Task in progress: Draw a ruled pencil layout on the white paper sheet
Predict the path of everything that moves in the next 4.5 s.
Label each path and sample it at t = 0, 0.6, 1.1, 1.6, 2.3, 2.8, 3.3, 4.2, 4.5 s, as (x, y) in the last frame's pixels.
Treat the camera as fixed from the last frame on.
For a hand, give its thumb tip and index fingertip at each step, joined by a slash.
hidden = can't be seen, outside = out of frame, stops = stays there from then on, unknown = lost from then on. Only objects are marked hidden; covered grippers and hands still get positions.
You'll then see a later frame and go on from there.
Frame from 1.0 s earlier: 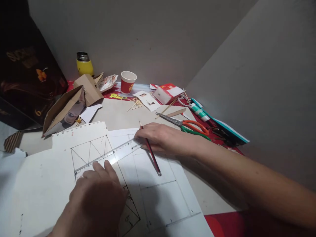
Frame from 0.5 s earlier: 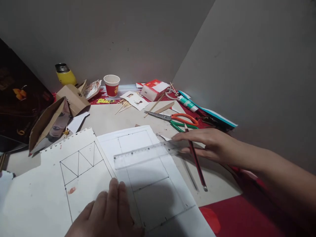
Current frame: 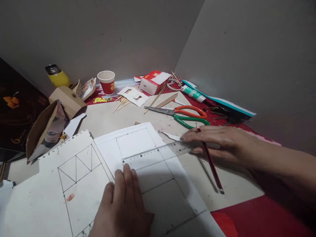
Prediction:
clear plastic ruler: (158, 155) (157, 154) (156, 155) (157, 154) (139, 159) stops
red and black pencil: (210, 161) (206, 159) (205, 159) (249, 142) (156, 126) stops
left hand: (146, 200)/(136, 173) (151, 205)/(135, 172) (151, 206)/(135, 169) (153, 206)/(136, 170) (155, 205)/(140, 171) (156, 205)/(141, 170) (158, 206)/(141, 170) (158, 203)/(143, 172) (158, 206)/(144, 171)
right hand: (194, 147)/(182, 143) (192, 146)/(180, 143) (192, 146)/(179, 142) (198, 134)/(176, 127) (131, 148)/(139, 148) (132, 150)/(139, 151) (130, 149)/(139, 150) stops

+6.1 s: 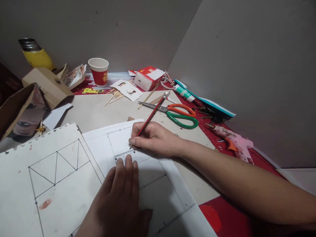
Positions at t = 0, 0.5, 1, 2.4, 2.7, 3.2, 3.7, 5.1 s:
clear plastic ruler: (131, 154) (131, 154) (130, 155) (129, 154) (130, 155) (136, 153) (142, 152) (79, 155)
red and black pencil: (151, 118) (150, 120) (150, 122) (147, 122) (147, 123) (164, 120) (185, 164) hidden
left hand: (148, 202)/(135, 166) (144, 204)/(133, 167) (148, 206)/(133, 166) (150, 208)/(135, 167) (149, 207)/(134, 167) (149, 207)/(134, 166) (148, 206)/(133, 166) (88, 149)/(94, 135)
right hand: (128, 143)/(135, 145) (126, 146)/(135, 146) (126, 147)/(133, 147) (124, 148)/(131, 149) (124, 146)/(131, 148) (128, 135)/(131, 139) (169, 153)/(155, 145) unknown

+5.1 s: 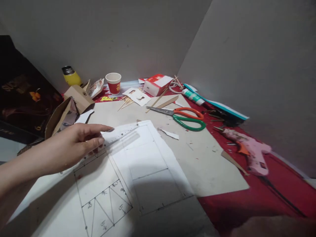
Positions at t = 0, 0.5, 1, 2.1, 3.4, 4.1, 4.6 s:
clear plastic ruler: (105, 144) (70, 148) (61, 166) (66, 168) (68, 170) stops
red and black pencil: hidden (190, 157) (178, 158) (173, 153) (165, 154) stops
left hand: (111, 139)/(113, 132) (75, 147)/(86, 141) (66, 167)/(69, 167) (72, 165)/(75, 166) (72, 169)/(74, 167) (72, 170)/(70, 172) (73, 169)/(68, 173)

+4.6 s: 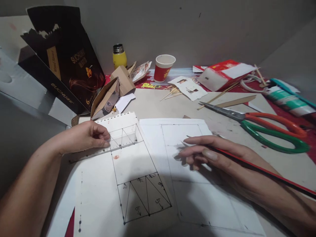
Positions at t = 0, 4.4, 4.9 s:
clear plastic ruler: (105, 145) (162, 133) (172, 130)
red and black pencil: (252, 165) hidden outside
left hand: (111, 145)/(105, 147) (175, 129)/(162, 130) (195, 132)/(183, 129)
right hand: (197, 148)/(184, 143) outside/(307, 121) (288, 133)/(271, 136)

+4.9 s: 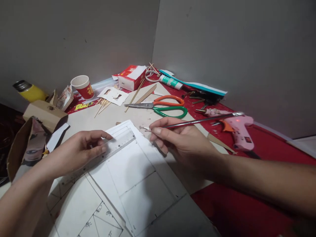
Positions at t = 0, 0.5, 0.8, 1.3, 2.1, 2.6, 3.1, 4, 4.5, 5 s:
clear plastic ruler: (98, 157) (103, 155) (104, 154) (105, 154) (105, 153) (106, 154) (105, 158) (106, 157) (107, 157) (104, 150)
red and black pencil: (190, 122) (181, 122) (182, 122) (182, 122) (181, 122) (181, 122) (173, 124) (160, 139) stops
left hand: (112, 150)/(113, 145) (113, 148)/(114, 146) (115, 148)/(115, 144) (114, 150)/(115, 144) (116, 150)/(116, 145) (116, 150)/(117, 145) (115, 150)/(118, 147) stops
right hand: (151, 128)/(152, 129) (152, 123)/(152, 132) (153, 123)/(152, 132) (153, 124)/(153, 131) (153, 126)/(152, 131) (152, 126)/(151, 132) (140, 141)/(140, 140) (134, 148)/(135, 152) stops

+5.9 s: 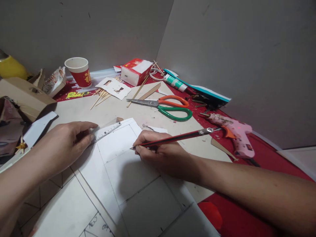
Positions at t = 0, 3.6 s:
clear plastic ruler: (94, 137) (101, 136)
red and black pencil: (171, 139) (186, 153)
right hand: (139, 148)/(136, 153) (150, 130)/(138, 125)

